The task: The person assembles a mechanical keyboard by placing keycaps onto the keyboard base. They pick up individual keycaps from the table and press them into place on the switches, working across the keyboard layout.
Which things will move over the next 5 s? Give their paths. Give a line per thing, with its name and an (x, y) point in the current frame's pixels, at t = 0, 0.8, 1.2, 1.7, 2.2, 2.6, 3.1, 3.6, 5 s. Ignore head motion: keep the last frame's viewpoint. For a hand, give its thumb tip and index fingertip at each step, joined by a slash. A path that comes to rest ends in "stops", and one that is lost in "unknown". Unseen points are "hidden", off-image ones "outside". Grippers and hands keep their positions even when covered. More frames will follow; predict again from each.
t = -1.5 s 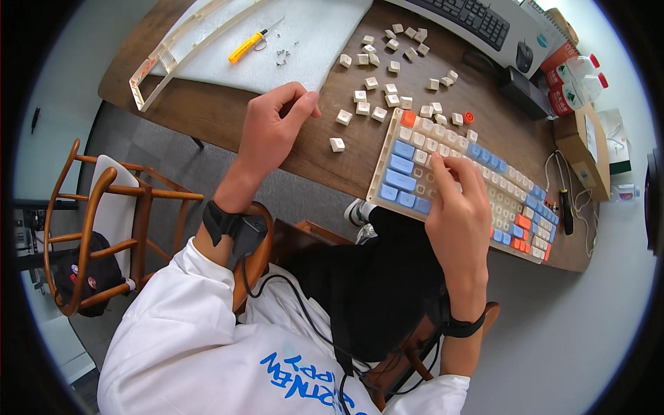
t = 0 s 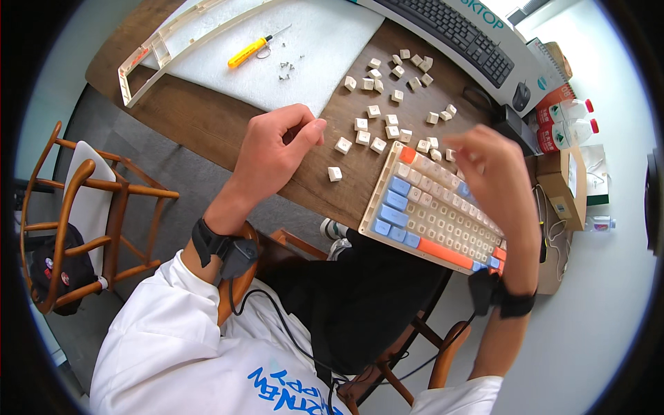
white E keycap: (424, 66) (428, 72) (470, 105) (467, 191) (435, 200) (435, 200) (434, 200) (433, 201) hidden
right hand: (457, 155)/(448, 143) (430, 72)/(435, 69) (471, 106)/(470, 101) (463, 192)/(470, 176) (433, 205)/(438, 194) (433, 207)/(439, 197) (433, 206)/(438, 198) (431, 211)/(437, 198) (432, 213)/(430, 199)

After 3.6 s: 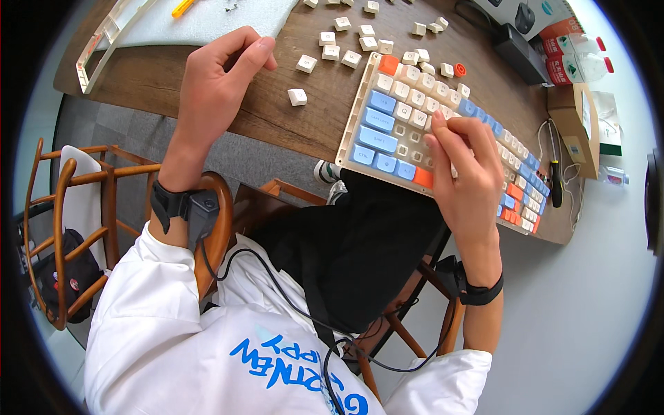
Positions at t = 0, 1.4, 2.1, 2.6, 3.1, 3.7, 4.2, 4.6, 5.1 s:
left hand: (269, 42)/(266, 64) (284, 49)/(267, 72) (282, 50)/(236, 75) stops
right hand: (429, 138)/(435, 120) (430, 137)/(425, 118) (249, 188)/(219, 156) (368, 61)/(354, 46) outside (453, 15)/outside (472, 38)/(457, 24) (462, 46)/(441, 27) (465, 59)/(443, 32)

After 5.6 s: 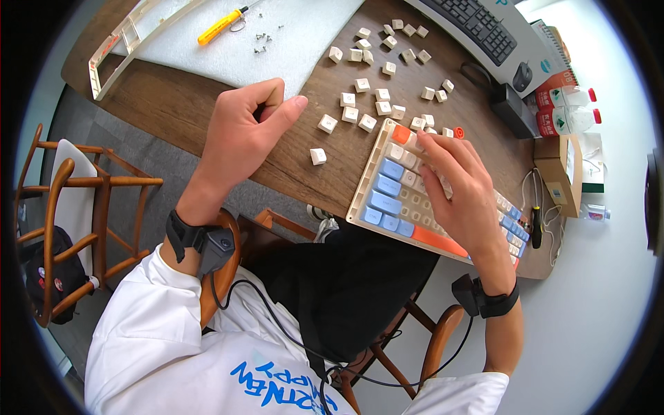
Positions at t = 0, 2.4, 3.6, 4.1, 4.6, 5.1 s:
right hand: (425, 167)/(421, 137) (435, 151)/(424, 129) (413, 137)/(401, 119) (417, 130)/(403, 110) (412, 37)/(403, 23) (392, 28)/(398, 26)

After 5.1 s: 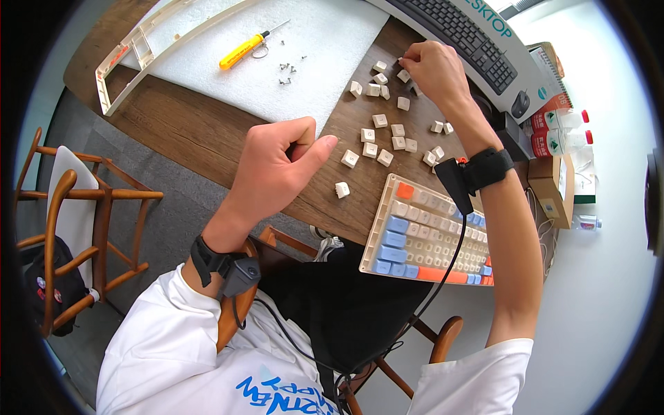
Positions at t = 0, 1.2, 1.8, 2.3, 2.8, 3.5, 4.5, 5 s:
white R keycap: (402, 62) (451, 233) (440, 235) stops
left hand: (330, 140)/(291, 162) (323, 127)/(279, 146) (318, 132)/(279, 151) (320, 135)/(282, 154) (322, 132)/(281, 152) stops
right hand: (403, 58)/(407, 56) (448, 235)/(454, 224) (438, 239)/(444, 232) (439, 238)/(441, 231) (441, 238)/(443, 229) (441, 240)/(446, 228) (441, 238)/(446, 235) (437, 240)/(441, 237)

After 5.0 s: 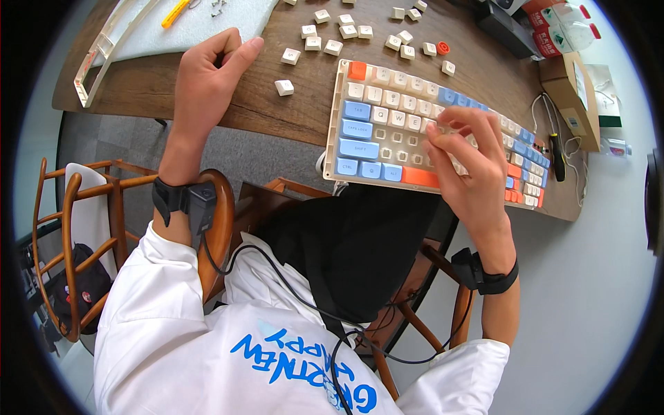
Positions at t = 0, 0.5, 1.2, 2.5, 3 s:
white T keycap: (312, 44) (312, 44) (312, 44) (456, 107) (444, 129)
right hand: (430, 140)/(432, 133) (429, 141)/(430, 135) (372, 44)/(382, 35) (462, 114)/(470, 104) (452, 136)/(459, 132)

